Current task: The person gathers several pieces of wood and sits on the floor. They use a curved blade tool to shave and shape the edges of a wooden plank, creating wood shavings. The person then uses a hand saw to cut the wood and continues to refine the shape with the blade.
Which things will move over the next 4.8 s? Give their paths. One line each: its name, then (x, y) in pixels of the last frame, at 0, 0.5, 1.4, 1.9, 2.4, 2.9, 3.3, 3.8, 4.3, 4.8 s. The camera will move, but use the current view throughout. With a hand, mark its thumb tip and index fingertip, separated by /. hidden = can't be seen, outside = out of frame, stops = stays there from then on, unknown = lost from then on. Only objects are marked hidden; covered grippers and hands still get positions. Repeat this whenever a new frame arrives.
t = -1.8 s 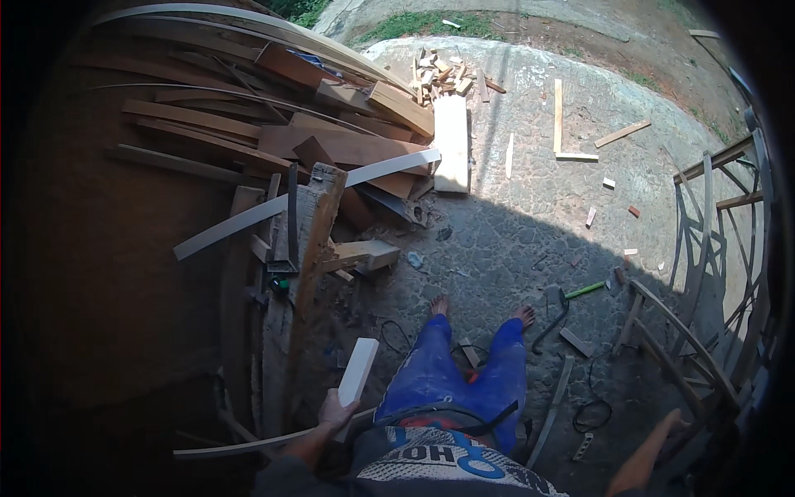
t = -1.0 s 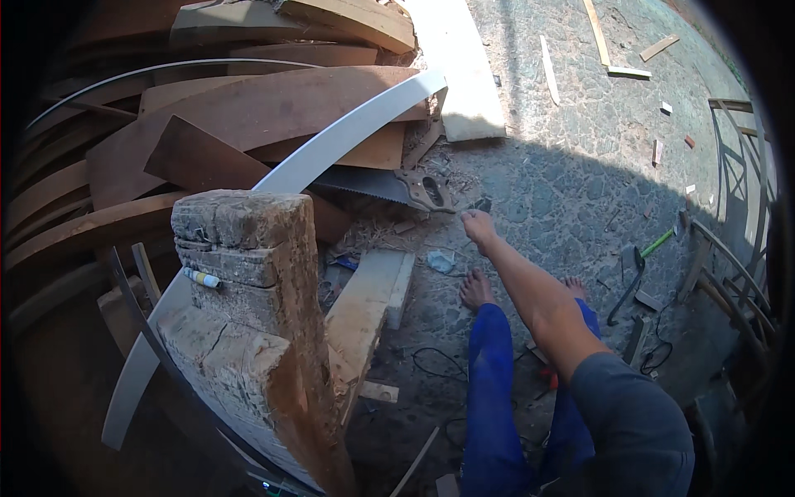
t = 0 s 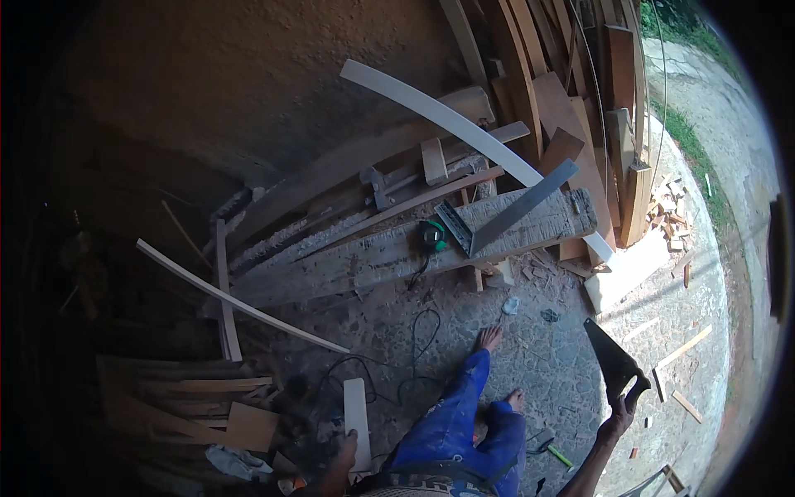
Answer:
short pale wooden plank: (356, 422) (351, 261) (379, 240) (381, 238) (377, 240) stops
hand saw: (617, 364) (700, 309) (347, 329) (354, 329) (352, 330) (348, 324) (343, 324) (344, 317) (343, 315) (352, 313)
left hand: (359, 433)/(356, 429) (343, 284)/(335, 274) (361, 248)/(360, 248) (363, 245)/(363, 248) (361, 245)/(358, 252) (360, 246)/(358, 251) (359, 246)/(357, 251) (358, 246)/(357, 251) (360, 249)/(358, 252) (360, 252)/(359, 254)
right hand: (622, 399)/(632, 388) (681, 404)/(676, 389) (415, 386)/(420, 362) (414, 383)/(423, 354) (414, 384)/(421, 355) (406, 377)/(415, 348) (403, 376)/(407, 349) (403, 369)/(409, 341) (400, 365)/(406, 338) (408, 364)/(411, 338)

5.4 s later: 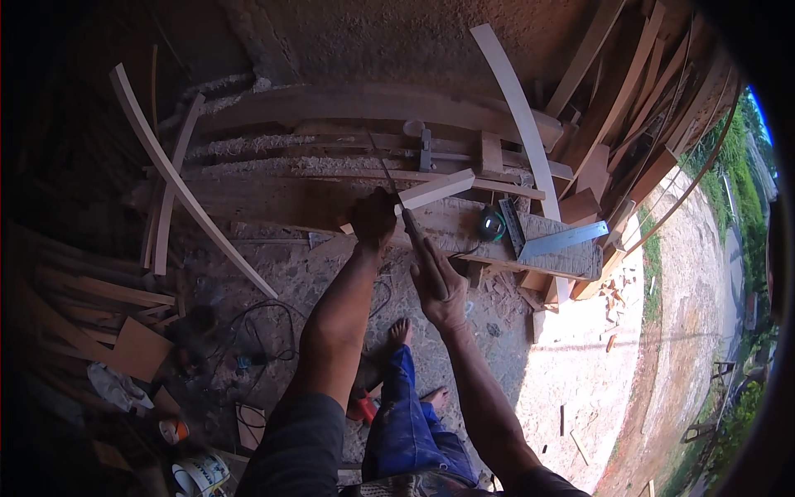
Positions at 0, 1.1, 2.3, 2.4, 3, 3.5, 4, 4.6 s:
hand saw: (405, 214) (409, 227) (438, 294) (438, 299) (438, 294) (447, 320) (449, 324) (524, 335)
right hand: (418, 280)/(429, 250) (422, 286)/(432, 255) (455, 371)/(464, 342) (459, 382)/(468, 354) (451, 367)/(463, 341) (461, 396)/(472, 372) (457, 395)/(472, 369) (519, 440)/(551, 413)

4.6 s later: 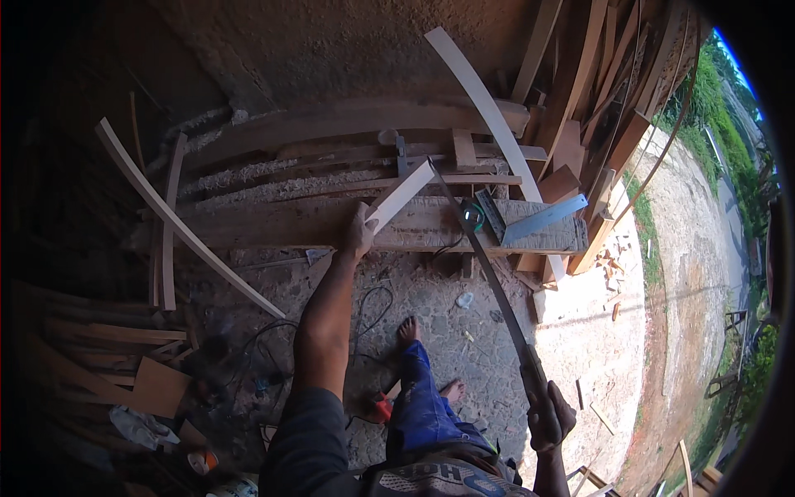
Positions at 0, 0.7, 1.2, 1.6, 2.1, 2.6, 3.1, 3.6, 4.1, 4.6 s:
short pale wooden plank: (390, 206) (313, 279) (315, 300) (327, 298) (422, 279) (526, 320) (533, 319) (429, 294) (323, 262) (305, 243)
hand saw: (509, 311) (426, 158) (388, 155) stops
left hand: (376, 221)/(370, 212) (310, 302)/(312, 298) (309, 324)/(310, 321) (319, 324)/(322, 323) (405, 307)/(404, 299) (487, 314)/(494, 306) (512, 328)/(513, 321) (415, 321)/(416, 314) (323, 286)/(324, 282) (310, 241)/(318, 239)
right hand: (524, 411)/(551, 382) (434, 247)/(415, 227) (376, 217)/(367, 202) (431, 349)/(429, 337) (492, 384)/(486, 397) (442, 423)/(443, 427) (476, 463)/(470, 453) (505, 433)/(508, 430) (499, 382)/(499, 381) (476, 257)/(473, 264)

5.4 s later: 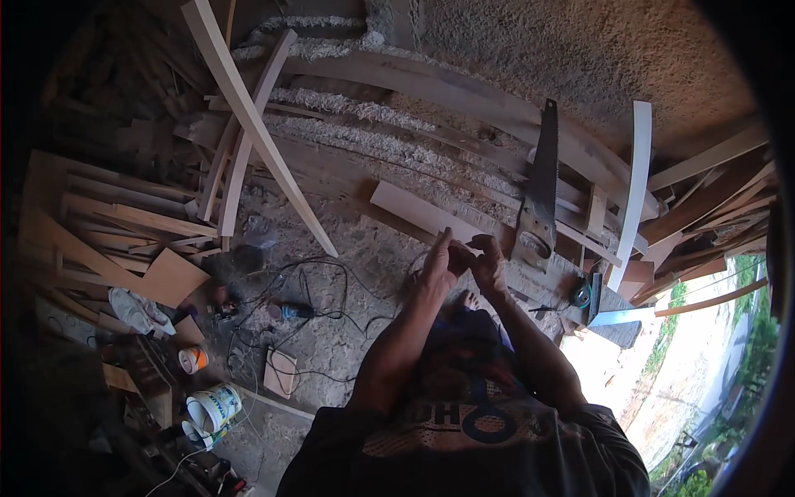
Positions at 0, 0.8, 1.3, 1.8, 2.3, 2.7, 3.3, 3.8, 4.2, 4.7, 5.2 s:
green-handled blade tool: (470, 247) hidden hidden hidden (472, 217) (465, 215) (462, 216) (461, 218) hidden hidden hidden
left hand: (444, 228)/(460, 239) (424, 220)/(427, 226) (430, 225)/(430, 227) (431, 221)/(427, 223) (428, 221)/(423, 225) (423, 218)/(421, 223) (425, 218)/(415, 216) (424, 216)/(415, 214) (422, 215)/(413, 215) (421, 213)/(416, 215) (419, 212)/(419, 217)
right hand: (462, 250)/(470, 243) (431, 229)/(432, 223) (441, 235)/(438, 229) (441, 233)/(439, 230) (458, 237)/(440, 218) (452, 231)/(431, 221) (451, 230)/(430, 219) (454, 231)/(433, 223) (447, 236)/(431, 220) stops

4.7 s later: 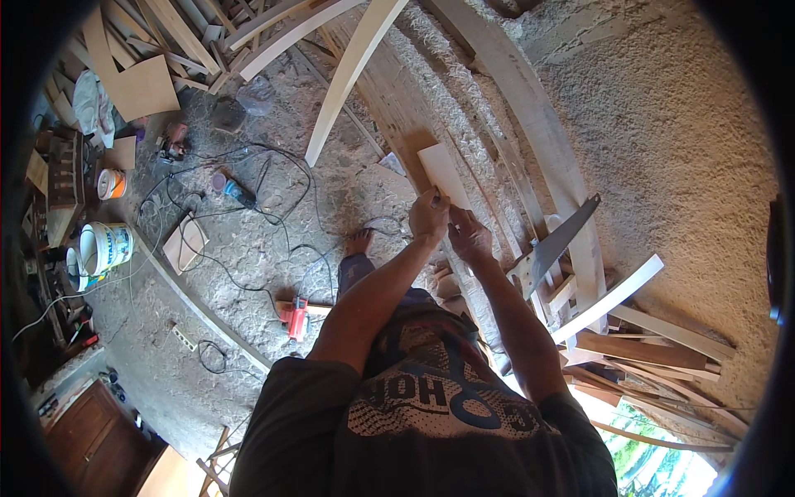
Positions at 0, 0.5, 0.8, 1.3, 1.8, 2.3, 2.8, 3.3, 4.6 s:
short pale wooden plank: (453, 198) (452, 200) (452, 200) (452, 202) (452, 199) (452, 199) (449, 208) (438, 210) (440, 200)
green-handled blade tool: hidden hidden hidden hidden hidden hidden (492, 203) (493, 212) (436, 196)
left hand: (447, 195)/(439, 192) (446, 193)/(440, 197) (447, 194)/(440, 197) (446, 197)/(439, 196) (448, 198)/(438, 189) (448, 200)/(440, 197) (437, 201)/(428, 195) (427, 199)/(420, 195) (436, 205)/(431, 202)
right hand: (451, 225)/(451, 207) (451, 224)/(450, 208) (451, 223)/(451, 209) (460, 231)/(464, 209) (452, 217)/(453, 208) (452, 222)/(455, 210) (490, 203)/(486, 195) (491, 216)/(502, 207) (443, 212)/(438, 198)

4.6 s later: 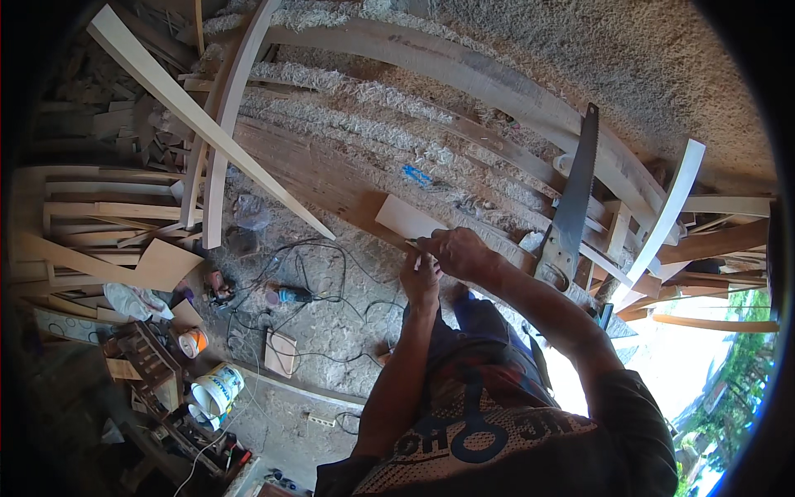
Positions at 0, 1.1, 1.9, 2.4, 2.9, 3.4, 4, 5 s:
green-handled blade tool: (420, 244) (440, 250) (477, 264) (464, 216) (526, 300) (510, 363) (555, 388) hidden
long pale wooden batten: (214, 133) (214, 133) (214, 133) (214, 133) (214, 133) (214, 133) (214, 133) (233, 117)
small thin wood offcut: hidden hidden hidden (438, 228) (505, 297) (498, 353) hidden hidden
left hand: (428, 247)/(425, 242) (430, 247)/(428, 243) (430, 245)/(423, 238) (407, 249)/(390, 246) (381, 280)/(380, 274) (369, 283)/(368, 282) (388, 284)/(387, 281) (260, 144)/(219, 132)
right hand: (435, 255)/(423, 243) (460, 264)/(455, 254) (489, 274)/(478, 260) (457, 248)/(461, 236) (509, 316)/(511, 311) (496, 368)/(494, 370) (549, 377)/(553, 375) (454, 360)/(455, 360)

